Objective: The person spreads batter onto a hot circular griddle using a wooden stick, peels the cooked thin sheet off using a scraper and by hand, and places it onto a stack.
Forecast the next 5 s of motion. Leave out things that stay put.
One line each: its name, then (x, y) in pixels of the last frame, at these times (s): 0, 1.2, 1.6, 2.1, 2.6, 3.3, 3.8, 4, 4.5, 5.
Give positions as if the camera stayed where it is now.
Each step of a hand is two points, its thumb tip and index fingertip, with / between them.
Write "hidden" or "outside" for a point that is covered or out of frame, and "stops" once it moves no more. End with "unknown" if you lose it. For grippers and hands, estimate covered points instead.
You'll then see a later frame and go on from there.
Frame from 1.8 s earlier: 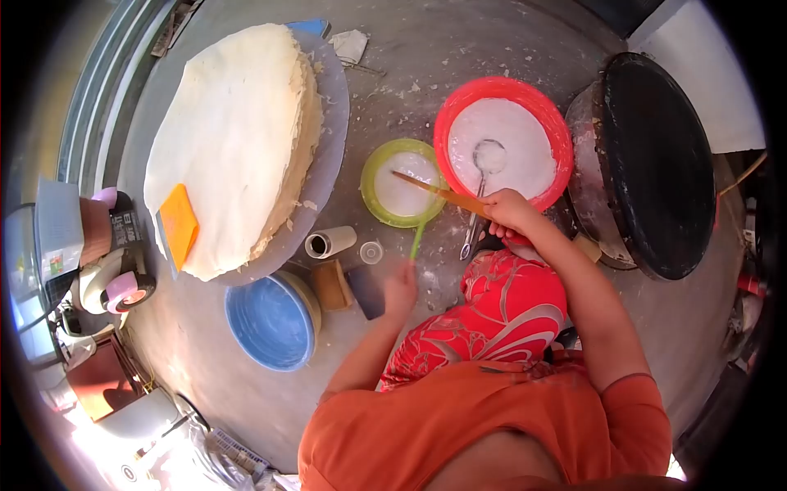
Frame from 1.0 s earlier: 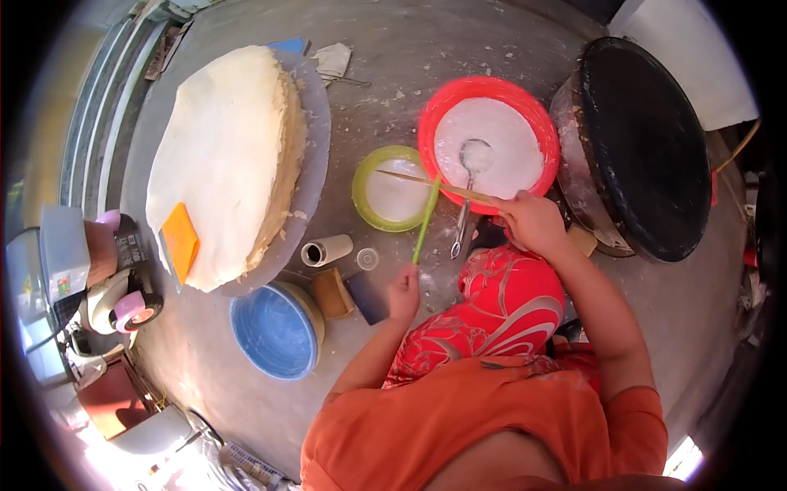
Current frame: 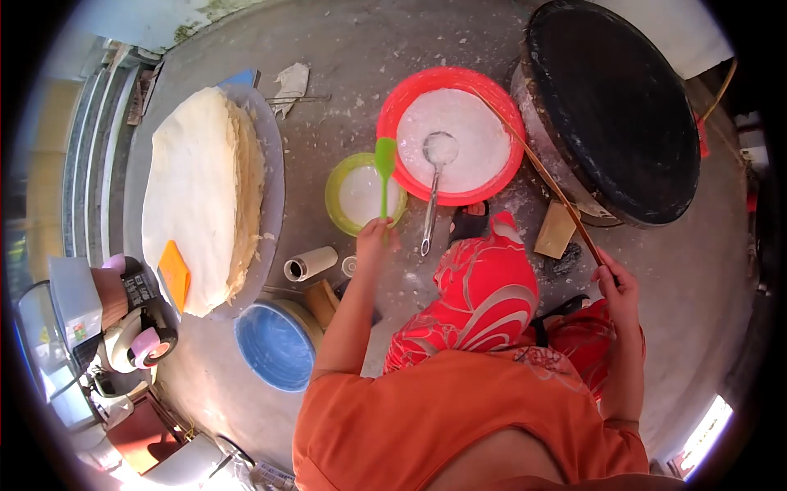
long flat wooden stick: (547, 176) (563, 166) (554, 170) (563, 163) (562, 154) (565, 167) (575, 176) (578, 185) (576, 190) (570, 193)
green silicone spatula: (385, 178) (495, 176) (459, 184) (485, 171) (452, 133) (394, 208) stops
metal ladle: (434, 187) (434, 187) (434, 187) (434, 187) (434, 187) (434, 187) (441, 155) (443, 175) (435, 169) (408, 158)
left hand: (383, 217)/(391, 220) (486, 200)/(482, 200) (439, 201)/(440, 197) (461, 193)/(464, 185) (443, 157)/(444, 159) (419, 207)/(418, 213) (441, 190)/(441, 198) (432, 188)/(425, 189) (426, 189)/(419, 193) (408, 186)/(403, 190)
right hand: (601, 269)/(598, 250) (619, 269)/(621, 250) (616, 270)/(617, 251) (617, 266)/(620, 247) (618, 259)/(621, 239) (616, 264)/(614, 247) (619, 273)/(620, 256) (621, 272)/(622, 257) (618, 280)/(619, 263) (614, 279)/(615, 263)

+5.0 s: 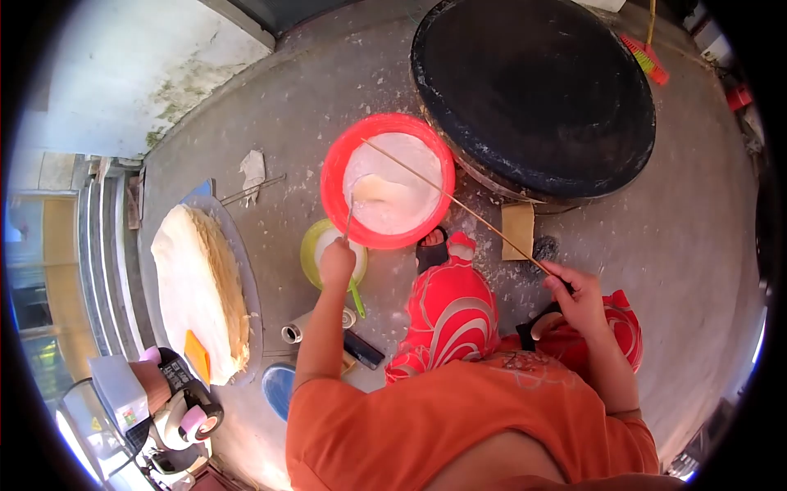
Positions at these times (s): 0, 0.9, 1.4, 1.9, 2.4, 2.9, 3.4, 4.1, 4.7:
long flat wooden stick: (472, 212) (495, 172) (536, 144) (519, 85) (510, 88) (501, 98) (485, 78) (516, 43) (518, 43)
metal ladle: (349, 218) (342, 242) (326, 149) (442, 77) (430, 81) (424, 12) (380, 21) (388, 215) (392, 214)
left hand: (349, 245)/(349, 249) (330, 272)/(348, 271) (321, 195)/(342, 181) (451, 104)/(456, 95) (447, 121)/(443, 106) (418, 29)/(439, 26) (375, 57)/(398, 31) (384, 235)/(392, 223) (388, 232)/(397, 221)
right hand: (550, 282)/(547, 264) (559, 271)/(555, 258) (598, 246)/(599, 222) (586, 164)/(582, 134) (566, 149)/(558, 124) (579, 165)/(567, 135) (539, 128)/(527, 101) (552, 87)/(545, 65) (549, 88)/(543, 64)

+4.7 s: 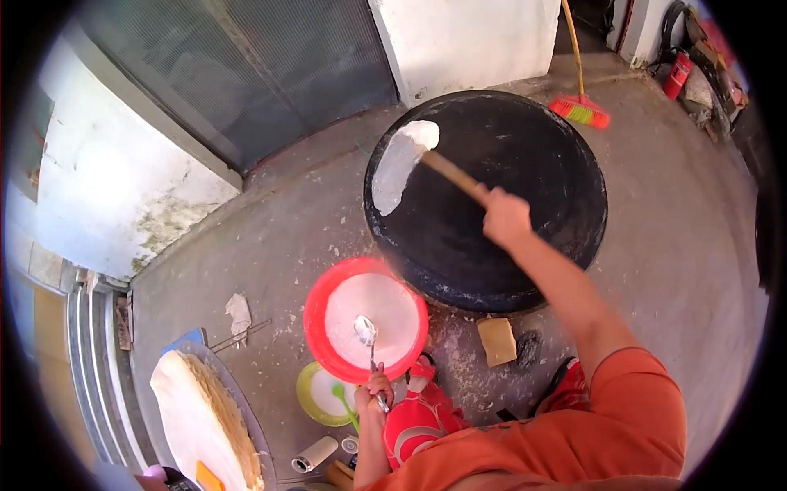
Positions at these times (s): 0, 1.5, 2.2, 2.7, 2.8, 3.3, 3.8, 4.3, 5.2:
long flat wooden stick: (456, 176) (514, 149) (535, 149) (561, 162) (566, 158) (568, 149) (535, 160) (517, 161) (497, 200)
metal ladle: (373, 360) (373, 357) (371, 358) (363, 363) (357, 364) (352, 382) (363, 380) (354, 382) (350, 384)
left hand: (373, 375)/(379, 364) (374, 373)/(379, 363) (372, 371)/(377, 361) (364, 376)/(369, 368) (358, 378)/(362, 369) (349, 397)/(358, 386) (365, 395)/(375, 384) (357, 402)/(367, 388) (351, 403)/(365, 391)
right hand: (492, 212)/(483, 189) (535, 196)/(532, 169) (549, 205)/(556, 177) (582, 218)/(583, 197) (590, 205)/(586, 190) (585, 178)/(577, 165) (572, 193)/(563, 185) (537, 193)/(530, 185) (547, 228)/(538, 221)

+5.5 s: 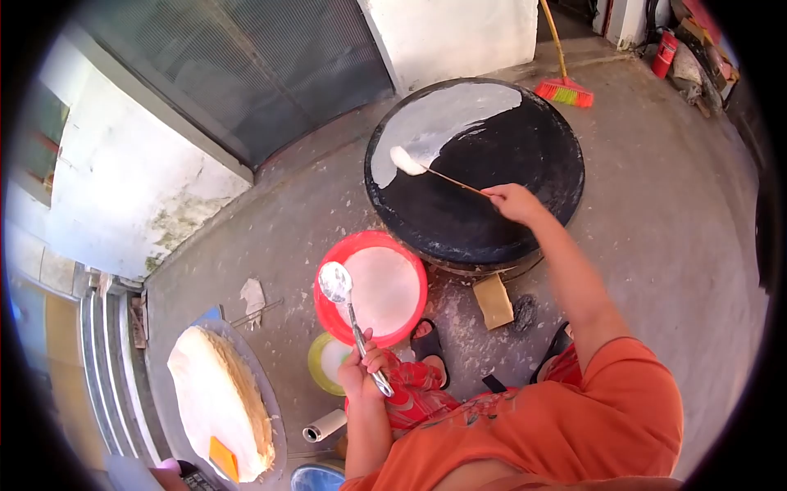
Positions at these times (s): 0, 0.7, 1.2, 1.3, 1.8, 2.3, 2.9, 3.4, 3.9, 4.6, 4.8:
long flat wooden stick: (455, 182) (447, 222) (377, 207) (374, 207) (399, 220) (425, 247) (450, 245) (473, 251) (483, 278) (534, 231) (567, 218)
metal ladle: (354, 325) (348, 336) (336, 345) (338, 346) (341, 349) (342, 349) (351, 350) (358, 347) (364, 344) (379, 328) (384, 323)
left hand: (355, 344)/(367, 331) (350, 352)/(361, 339) (341, 362)/(351, 351) (339, 362)/(351, 351) (340, 364)/(346, 361) (342, 364)/(354, 353) (349, 363)/(362, 352) (358, 359)/(372, 350) (362, 355)/(376, 346) (377, 340)/(390, 330) (382, 336)/(395, 325)
right hand: (493, 197)/(485, 192) (492, 250)/(485, 242) (407, 264)/(408, 236) (391, 254)/(392, 229) (409, 279)/(414, 247) (426, 310)/(439, 277) (454, 307)/(464, 276) (492, 314)/(499, 282) (509, 313)/(503, 293) (567, 280)/(563, 260) (602, 265)/(597, 244)

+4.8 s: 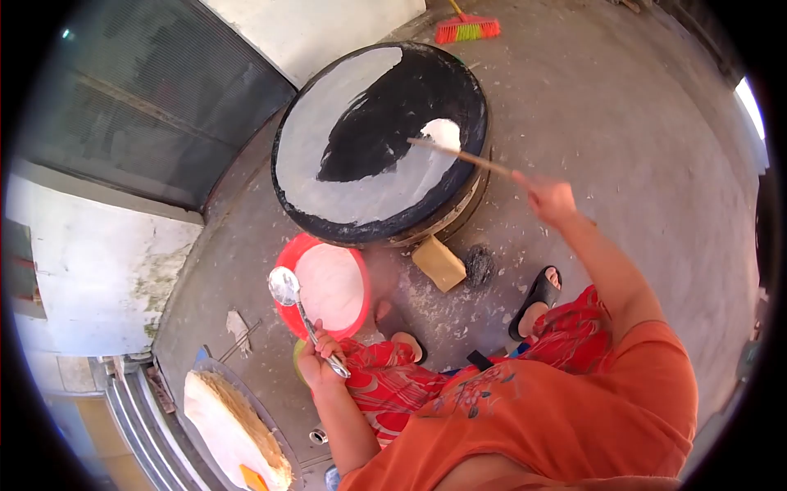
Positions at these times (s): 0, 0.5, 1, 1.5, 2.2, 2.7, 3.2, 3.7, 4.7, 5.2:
long flat wooden stick: (470, 158) (466, 102) (443, 66) (426, 76) (446, 59) (393, 99) (390, 102) (363, 140) (359, 165) (379, 141)
metal ladle: (306, 322) (309, 306) (311, 287) (311, 281) (307, 280) (302, 300) (299, 312) (299, 317) (300, 327) (300, 327)
left hand: (308, 334)/(317, 320) (313, 317)/(318, 303) (315, 300)/(321, 287) (313, 296)/(323, 282) (309, 297)/(318, 284) (305, 315)/(314, 302) (302, 327)/(310, 314) (302, 331)/(310, 319) (304, 339)/(311, 326) (303, 338)/(310, 326)
right hand: (531, 195)/(515, 175) (523, 124)/(506, 113) (485, 87)/(467, 77) (482, 81)/(463, 72) (475, 73)/(467, 67) (432, 109)/(424, 107) (420, 119)/(415, 117) (401, 148)/(392, 145) (405, 193)/(391, 179) (419, 173)/(413, 159)

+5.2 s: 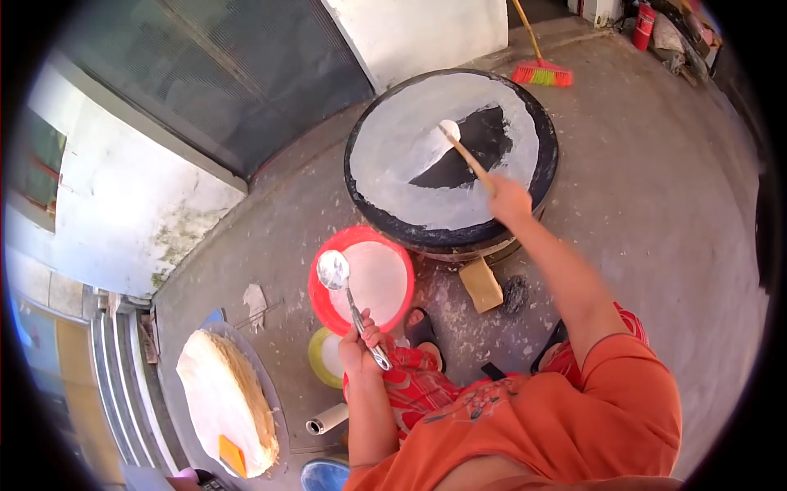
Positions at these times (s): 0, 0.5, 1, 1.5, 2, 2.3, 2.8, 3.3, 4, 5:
long flat wooden stick: (469, 157) (456, 194) (519, 135) (521, 146) (532, 160) (475, 177) (471, 202) (486, 194) (515, 172) (553, 175)
right hand: (497, 195)/(493, 182) (509, 211)/(499, 194) (541, 172)/(538, 159) (553, 164)/(547, 159) (553, 180)/(545, 174) (523, 198)/(516, 192) (520, 218)/(510, 210) (515, 245)/(506, 220) (546, 222)/(538, 198) (585, 197)/(576, 191)

